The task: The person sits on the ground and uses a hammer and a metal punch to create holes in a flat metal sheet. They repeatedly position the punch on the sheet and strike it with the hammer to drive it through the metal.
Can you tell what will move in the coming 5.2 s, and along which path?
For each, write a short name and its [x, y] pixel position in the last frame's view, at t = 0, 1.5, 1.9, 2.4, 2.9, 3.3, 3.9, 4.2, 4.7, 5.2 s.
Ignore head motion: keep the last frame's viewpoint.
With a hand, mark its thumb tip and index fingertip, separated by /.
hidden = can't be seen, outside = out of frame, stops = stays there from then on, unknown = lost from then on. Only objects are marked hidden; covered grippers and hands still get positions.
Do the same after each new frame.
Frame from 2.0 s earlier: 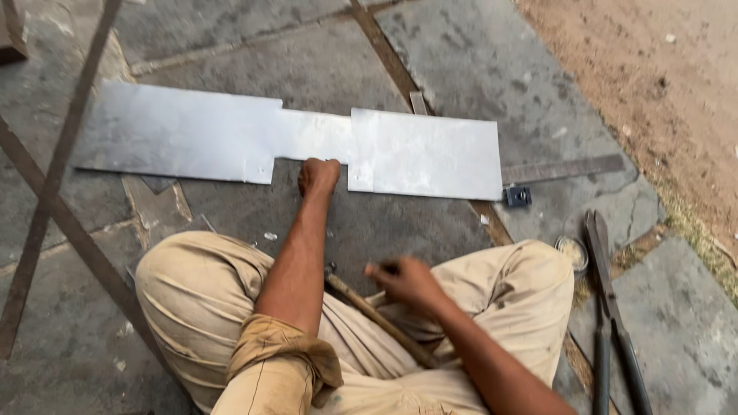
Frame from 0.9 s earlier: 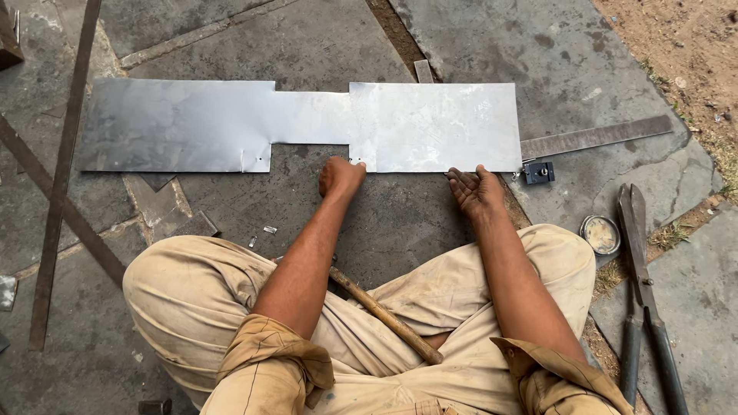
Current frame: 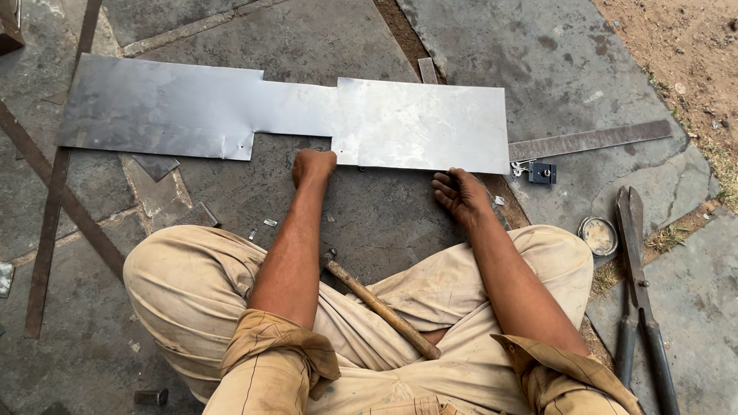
notched flat metal sheet: [286, 111] [277, 110] [277, 110] [277, 110] [277, 110] [277, 110] [277, 110] [277, 110] [231, 102] [222, 103]
wooden-handled hammer: [374, 303] [364, 295] [385, 289] [499, 156] [433, 171] [394, 192] [406, 283] stops
small metal punch: hidden [356, 155] [359, 155] [367, 160] [366, 161] [368, 160] [366, 152] [362, 157] [355, 164] [349, 170]
left hand: [326, 166]/[322, 166] [362, 150]/[358, 149] [364, 152]/[360, 154] [369, 161]/[369, 163] [369, 160]/[366, 165] [369, 161]/[366, 163] [369, 154]/[370, 155] [329, 157]/[327, 155] [291, 122]/[295, 135] [351, 176]/[345, 183]
right hand: [453, 168]/[448, 170] [378, 326]/[382, 298] [402, 317]/[409, 313] [468, 243]/[504, 210] [424, 226]/[447, 187] [416, 238]/[424, 202] [441, 196]/[455, 187] [481, 159]/[486, 170] [460, 154]/[456, 152] [446, 155]/[442, 153]

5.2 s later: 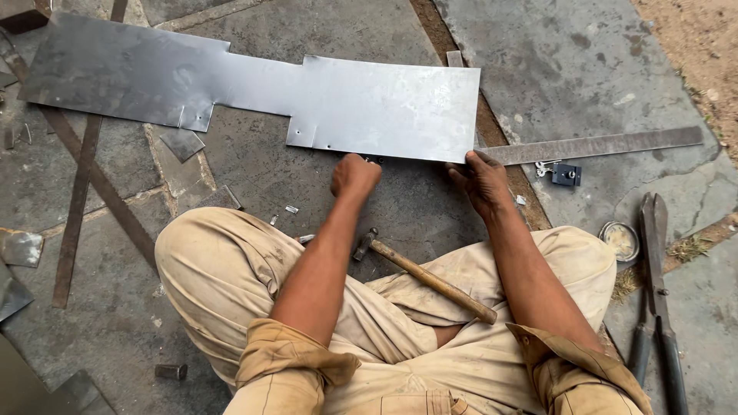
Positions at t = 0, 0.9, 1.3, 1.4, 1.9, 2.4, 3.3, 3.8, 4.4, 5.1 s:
notched flat metal sheet: [249, 88] [208, 103] [185, 97] [181, 98] stops
wooden-handled hammer: [424, 277] [424, 277] [424, 277] [424, 277] [424, 277] [424, 277] [409, 266] [477, 179] [436, 173] [405, 273]
small metal punch: [369, 161] [313, 161] [290, 160] [290, 155] [359, 144] [367, 151] [375, 149] [386, 150] [387, 152] [390, 143]
left hand: [371, 167]/[364, 174] [338, 138]/[337, 151] [294, 152]/[305, 165] [292, 149]/[302, 162] [360, 134]/[361, 133] [369, 142]/[370, 142] [376, 140]/[378, 141] [389, 150]/[388, 153] [386, 153]/[387, 154] [391, 146]/[394, 144]
right hand: [469, 151]/[465, 148] [448, 142]/[442, 143] [398, 145]/[394, 142] [395, 150]/[394, 144] [387, 160]/[391, 150] [388, 159]/[391, 152] [417, 283]/[426, 276] [476, 225]/[477, 221] [436, 208]/[443, 215] [411, 286]/[432, 306]

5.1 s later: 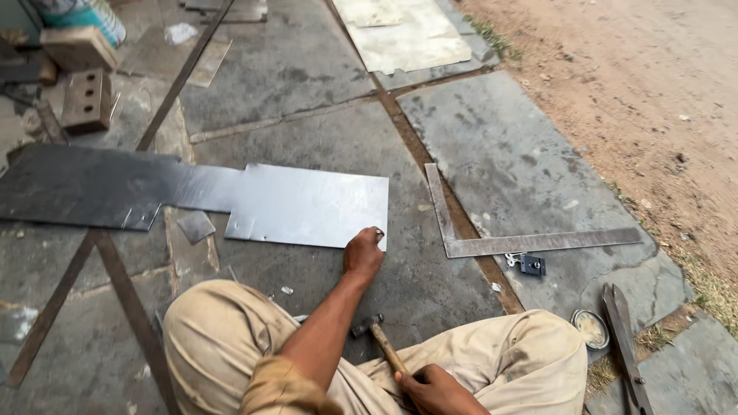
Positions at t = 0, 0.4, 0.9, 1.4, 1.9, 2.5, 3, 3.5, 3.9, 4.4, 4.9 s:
notched flat metal sheet: [198, 189] [197, 189] [201, 187] [199, 186] [241, 195] [252, 200] [252, 199] [252, 200] [246, 199] stops
wooden-handled hammer: [392, 357] [403, 384] [399, 383] [398, 384] [398, 384] [398, 384] [398, 384] [398, 384] [398, 384] [398, 384] [391, 371]
small metal punch: [378, 234] hidden hidden hidden [344, 247] [347, 231] [365, 236] [361, 230] [361, 231] [365, 236] [369, 235]
left hand: [380, 237]/[382, 235] [293, 241]/[301, 248] [314, 234]/[323, 240] [305, 228]/[316, 236] [352, 238]/[355, 245] [344, 225]/[345, 221] [365, 229]/[368, 225] [360, 221]/[361, 218] [361, 222]/[363, 219] [367, 227]/[370, 223] [371, 230]/[375, 226]
right hand: [398, 374]/[420, 398] [396, 374]/[420, 405] [396, 377]/[419, 409] [394, 270]/[396, 267] [423, 223]/[424, 226] [431, 240]/[437, 238] [433, 242]/[439, 240] [441, 245]/[445, 238] [435, 247]/[439, 241] [434, 248]/[439, 244] [396, 404]/[400, 369]

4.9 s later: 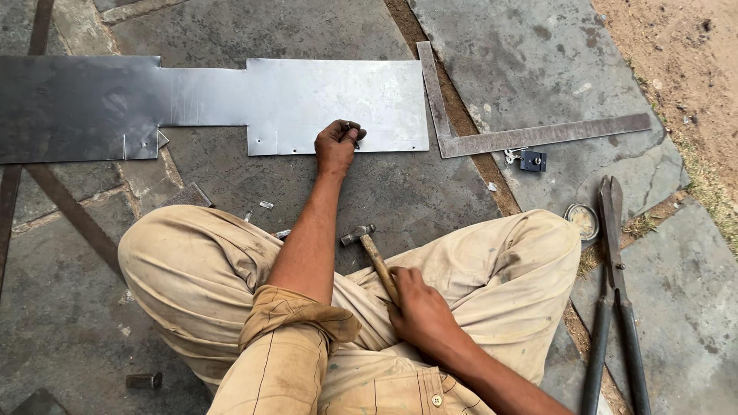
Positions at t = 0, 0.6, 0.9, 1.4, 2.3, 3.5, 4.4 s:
notched flat metal sheet: [197, 99] [197, 99] [197, 99] [197, 99] [197, 99] [288, 104] [285, 106]
wooden-handled hammer: [384, 277] [456, 160] [399, 169] [406, 169] [402, 204] [372, 268] [372, 268]
small metal punch: [353, 136] [365, 140] [365, 141] [364, 143] [338, 118] hidden [347, 137]
left hand: [355, 130]/[358, 125] [362, 143]/[369, 140] [363, 144]/[369, 144] [361, 142]/[367, 141] [332, 109]/[337, 118] [329, 141]/[334, 150] [346, 129]/[350, 124]
right hand: [390, 305]/[393, 273] [452, 228]/[469, 194] [418, 211]/[430, 182] [414, 216]/[424, 180] [411, 228]/[409, 228] [479, 107]/[471, 114] [479, 122]/[470, 129]

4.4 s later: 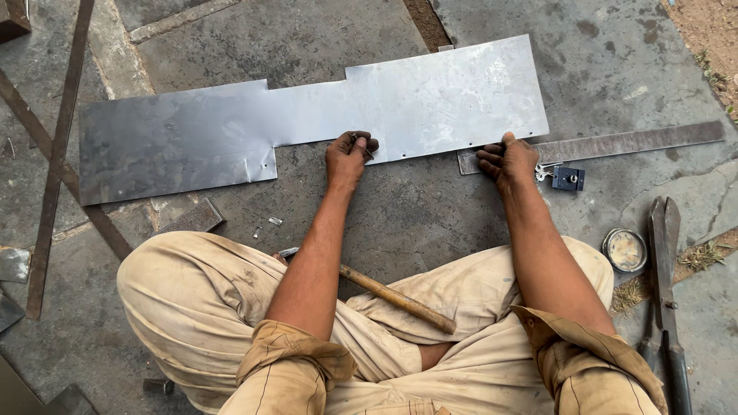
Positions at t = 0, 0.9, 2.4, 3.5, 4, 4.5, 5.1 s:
notched flat metal sheet: [302, 116] [306, 114] [306, 114] [304, 113] [331, 98] [395, 95] [396, 95]
wooden-handled hammer: [383, 292] [395, 267] [413, 189] [393, 280] stops
small metal punch: [364, 148] [376, 140] [382, 150] hidden hidden [348, 196] [351, 195]
left hand: [364, 140]/[368, 134] [379, 137]/[385, 133] [379, 151]/[385, 147] [237, 154]/[252, 158] [227, 140]/[241, 148] [330, 158]/[343, 169] [334, 164]/[346, 173]
right hand: [508, 132]/[498, 139] [421, 296]/[428, 283] [424, 223]/[432, 195] [427, 181]/[426, 181] [436, 173]/[426, 182] stops

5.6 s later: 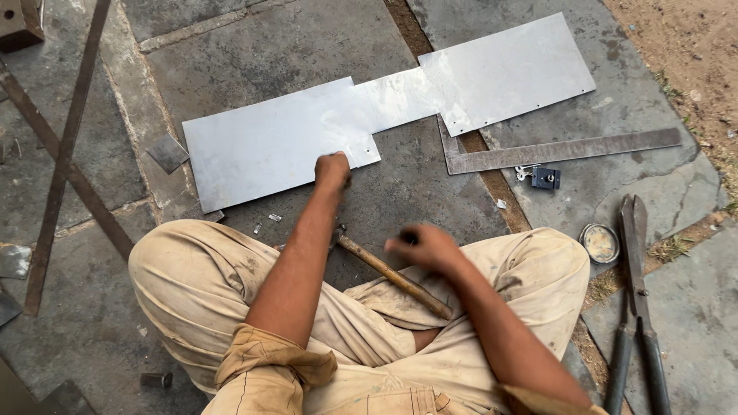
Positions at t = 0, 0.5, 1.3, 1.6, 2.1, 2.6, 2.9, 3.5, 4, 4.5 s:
notched flat metal sheet: [386, 103] [386, 103] [386, 103] [386, 103] [386, 103] [386, 103] [386, 103] [396, 97] [409, 92] [407, 93]
wooden-handled hammer: [389, 273] [414, 234] [527, 138] [407, 183] [401, 175] [425, 197] stops
small metal punch: [356, 172] [368, 144] [374, 153] [376, 155] [377, 154] [380, 150] [329, 136] [329, 190] [349, 192] [343, 199]
left hand: [342, 154]/[347, 164] [373, 142]/[376, 138] [375, 155]/[382, 153] [375, 157]/[382, 157] [376, 155]/[381, 152] [376, 154]/[381, 150] [335, 138]/[338, 139] [311, 156]/[316, 168] [329, 161]/[337, 175] [328, 162]/[336, 179]
right hand: [388, 247]/[401, 240] [413, 270]/[423, 266] [479, 214]/[487, 200] [417, 217]/[428, 216] [415, 217]/[428, 216] [426, 217]/[424, 226] [424, 210]/[420, 219] stops

